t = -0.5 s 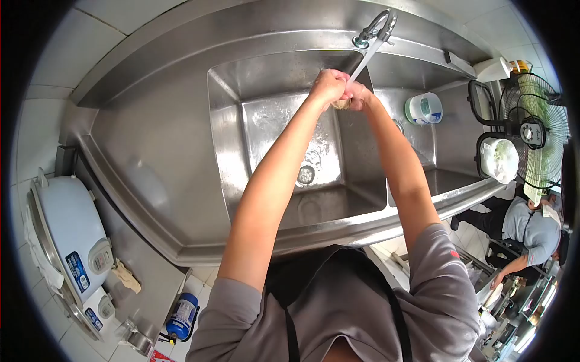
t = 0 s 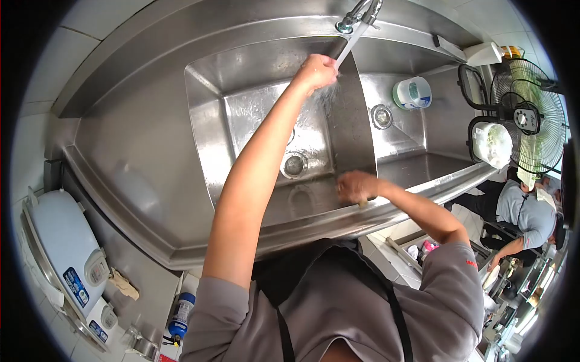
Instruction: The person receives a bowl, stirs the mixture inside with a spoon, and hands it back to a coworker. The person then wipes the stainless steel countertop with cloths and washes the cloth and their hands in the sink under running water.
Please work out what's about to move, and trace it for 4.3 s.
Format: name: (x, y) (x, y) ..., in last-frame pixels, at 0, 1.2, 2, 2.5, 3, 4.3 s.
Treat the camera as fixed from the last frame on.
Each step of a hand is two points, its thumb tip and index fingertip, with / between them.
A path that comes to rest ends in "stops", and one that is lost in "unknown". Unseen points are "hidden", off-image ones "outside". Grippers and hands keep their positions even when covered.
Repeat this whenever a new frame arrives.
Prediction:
small yellowish cloth: (359, 195) (248, 125) (304, 95) (351, 94) (347, 114) (295, 186)
left hand: (335, 68)/(335, 66) (281, 55)/(286, 51) (318, 85)/(318, 86) (357, 95)/(348, 91) (351, 111)/(348, 109) (300, 213)/(295, 213)
right hand: (342, 190)/(344, 189) (243, 132)/(248, 126) (329, 66)/(323, 62) (381, 14)/(376, 16) (371, 25)/(364, 28) (277, 171)/(266, 166)

